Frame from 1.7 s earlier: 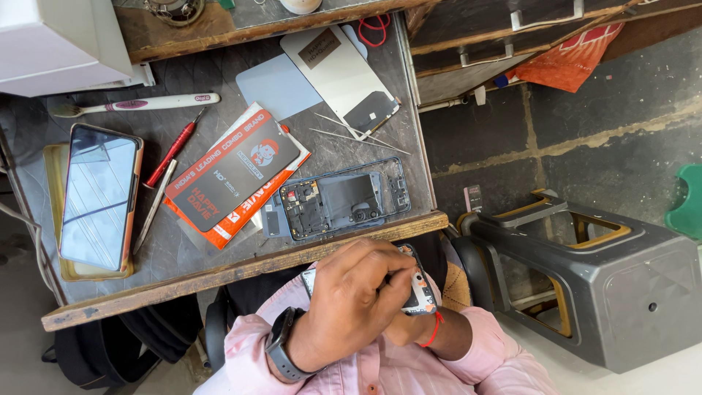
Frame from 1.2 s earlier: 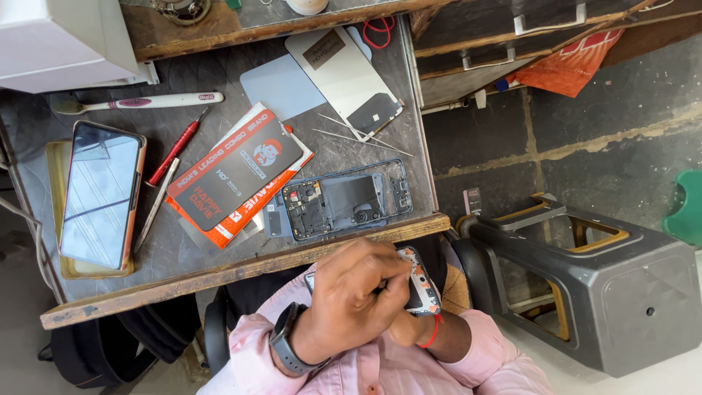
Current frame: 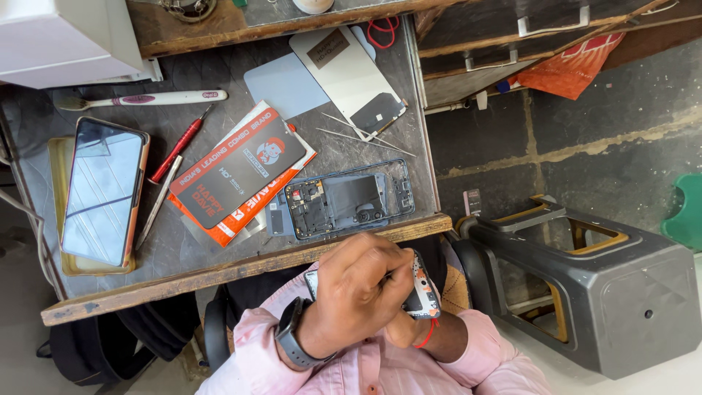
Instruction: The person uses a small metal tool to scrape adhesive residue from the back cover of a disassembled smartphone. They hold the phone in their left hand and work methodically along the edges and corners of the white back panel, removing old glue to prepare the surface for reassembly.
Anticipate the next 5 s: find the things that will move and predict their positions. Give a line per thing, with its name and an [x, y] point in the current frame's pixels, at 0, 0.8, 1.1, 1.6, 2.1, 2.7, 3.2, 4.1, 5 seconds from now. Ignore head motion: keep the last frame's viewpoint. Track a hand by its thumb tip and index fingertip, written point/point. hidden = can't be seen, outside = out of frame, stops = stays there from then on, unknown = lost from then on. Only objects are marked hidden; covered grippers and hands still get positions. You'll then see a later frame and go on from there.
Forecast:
left hand: [412, 262]/[402, 258] [406, 282]/[417, 259] [409, 282]/[422, 263] [407, 276]/[418, 260] [407, 270]/[414, 258] [411, 268]/[413, 257] [413, 278]/[417, 268] [415, 273]/[406, 269] [412, 279]/[401, 276]

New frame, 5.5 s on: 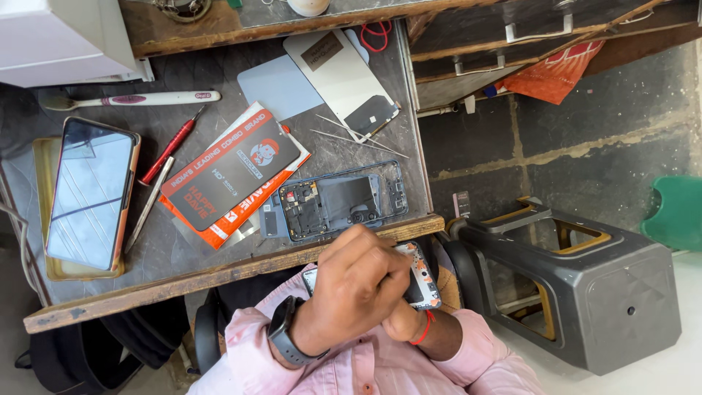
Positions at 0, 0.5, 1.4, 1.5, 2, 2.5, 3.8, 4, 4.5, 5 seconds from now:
left hand: [407, 272]/[397, 269] [405, 279]/[406, 270] [401, 280]/[413, 266] [403, 282]/[414, 266] [401, 279]/[412, 267] [401, 274]/[410, 261] [401, 273]/[405, 262] [400, 274]/[405, 262] [397, 266]/[394, 262] [390, 267]/[386, 263]

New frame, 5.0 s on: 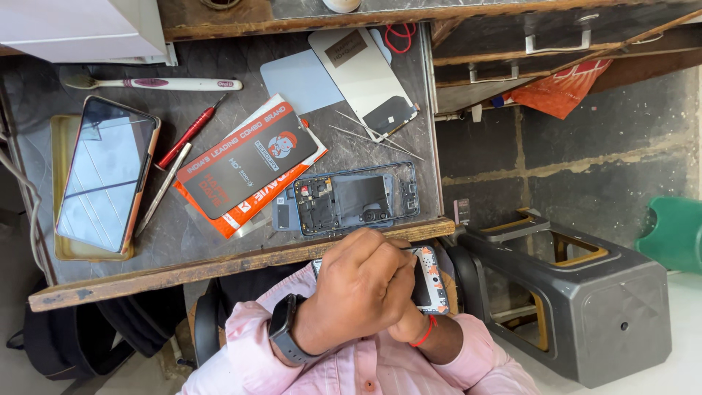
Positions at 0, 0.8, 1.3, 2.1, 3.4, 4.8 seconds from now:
white phone panel with black centre: [387, 281] [387, 281] [387, 281] [390, 282] [390, 282] [392, 297]
left hand: [406, 268]/[404, 264] [403, 269]/[398, 268] [404, 269]/[399, 265] [400, 266]/[394, 265] [397, 270]/[392, 266] [387, 282]/[393, 272]
right hand: [377, 296]/[365, 283] [374, 298]/[362, 286] [374, 298]/[361, 288] [381, 303]/[369, 294] [377, 301]/[368, 295] [378, 316]/[365, 295]

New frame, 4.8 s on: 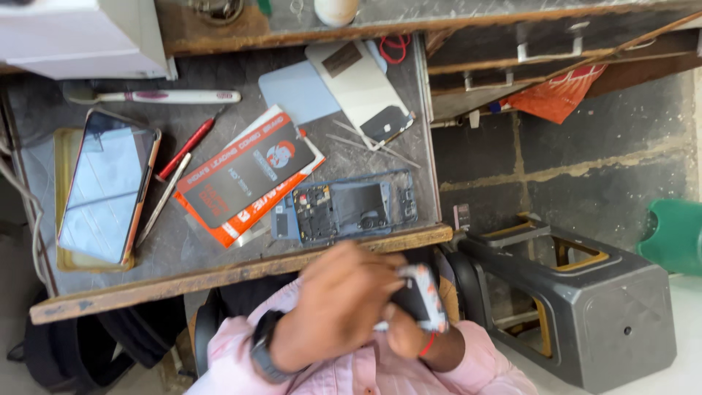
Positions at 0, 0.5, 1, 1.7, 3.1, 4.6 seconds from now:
white phone panel with black centre: [389, 300] [371, 324] [360, 284] [386, 272] [389, 279] [386, 293]
left hand: [382, 285]/[388, 276] [268, 256]/[260, 257] outside [376, 365]/[377, 359] [372, 264]/[363, 262] [349, 264]/[352, 243]
right hand: [376, 319]/[362, 299] [394, 345]/[357, 307] [386, 284]/[343, 256] [458, 282]/[372, 253] [452, 298]/[383, 239] [449, 271]/[382, 240]

